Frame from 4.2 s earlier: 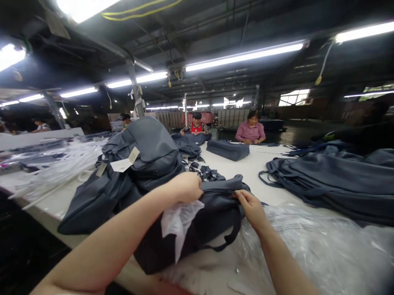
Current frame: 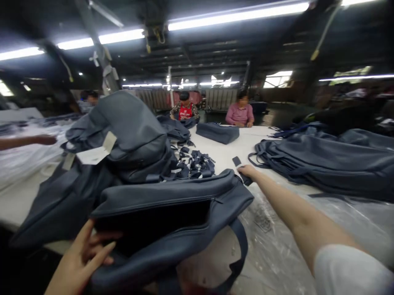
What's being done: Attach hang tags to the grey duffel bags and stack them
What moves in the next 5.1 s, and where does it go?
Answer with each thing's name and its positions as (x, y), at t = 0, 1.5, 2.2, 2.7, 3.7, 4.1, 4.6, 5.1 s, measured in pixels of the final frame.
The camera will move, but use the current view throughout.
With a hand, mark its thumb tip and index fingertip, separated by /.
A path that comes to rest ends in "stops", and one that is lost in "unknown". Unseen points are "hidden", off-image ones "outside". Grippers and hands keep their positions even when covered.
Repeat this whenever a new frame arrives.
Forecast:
grey duffel bag: hidden (179, 236) (176, 240) (176, 233) (182, 237) (172, 234) (165, 243) (155, 230)
right hand: (235, 166)/(238, 169) (98, 270)/(101, 267) (103, 283)/(113, 276) (80, 284)/(99, 278) (101, 263)/(109, 262) (152, 234)/(143, 219) (184, 258)/(183, 260) (225, 201)/(217, 191)

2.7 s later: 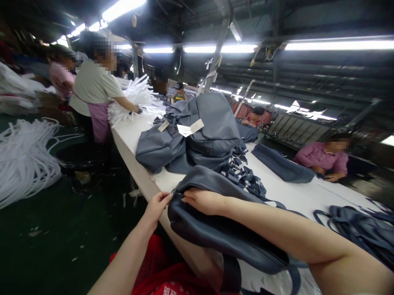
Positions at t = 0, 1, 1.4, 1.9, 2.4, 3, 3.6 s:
grey duffel bag: (228, 221) (228, 228) (227, 219) (220, 221) (210, 206) (224, 219) (226, 219)
left hand: (174, 195)/(173, 198) (175, 198)/(175, 199) (203, 194)/(208, 193) (211, 185)/(210, 173) (254, 190)/(246, 186) (303, 243)/(296, 243) (285, 205)/(278, 200)
right hand: (183, 200)/(188, 205) (182, 199)/(185, 202) (227, 206)/(220, 192) (257, 240)/(248, 241) (295, 231)/(286, 216) (299, 229)/(288, 218) (302, 218)/(292, 214)

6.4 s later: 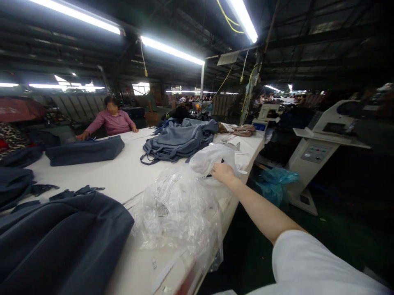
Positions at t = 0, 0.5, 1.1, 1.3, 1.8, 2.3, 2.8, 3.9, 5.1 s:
right hand: (212, 170)/(215, 170) (155, 267)/(167, 273) outside outside outside outside outside outside outside

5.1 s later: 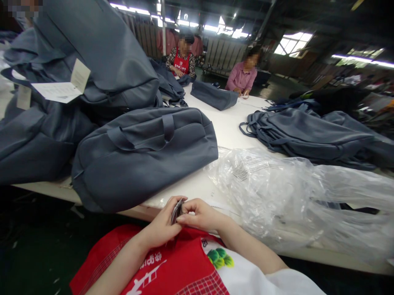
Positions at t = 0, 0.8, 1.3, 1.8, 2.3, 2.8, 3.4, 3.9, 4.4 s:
grey duffel bag: (144, 157) (144, 157) (144, 157) (144, 157) (144, 157) (154, 173) (154, 174) (167, 173) (170, 170)
set of hang tags on a string: (177, 213) (162, 236) (143, 238) (85, 236) (110, 225) hidden hidden hidden (127, 227)
left hand: (183, 223)/(186, 199) (171, 224)/(179, 199) (147, 216)/(158, 220) (66, 207)/(91, 201) (96, 193)/(112, 188) (110, 177)/(121, 157) (118, 192)/(132, 173) (116, 190)/(130, 174) (122, 188)/(134, 187)
right hand: (178, 220)/(190, 222) (190, 180)/(174, 172) (148, 184)/(138, 184) (147, 135)/(144, 143) (144, 127)/(146, 134) (161, 181)/(157, 191) (153, 187)/(123, 185) (139, 176)/(114, 174) (146, 181)/(140, 192)

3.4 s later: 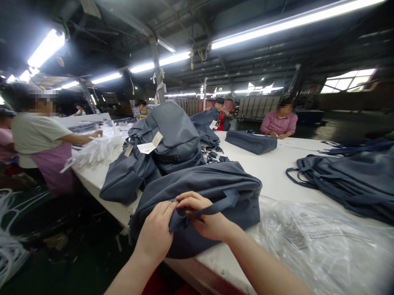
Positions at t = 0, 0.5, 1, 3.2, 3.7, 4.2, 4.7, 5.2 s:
grey duffel bag: (197, 206) (206, 207) (208, 205) (200, 195) (192, 195) (189, 206) stops
set of hang tags on a string: hidden hidden (173, 249) hidden hidden (161, 220) (161, 223) (167, 231)
left hand: (169, 218)/(179, 205) (170, 215)/(178, 205) (174, 214)/(180, 216) (166, 199)/(171, 196) (164, 197)/(169, 195) unknown
right hand: (194, 219)/(178, 210) (185, 207)/(172, 202) (188, 214)/(183, 223) unknown

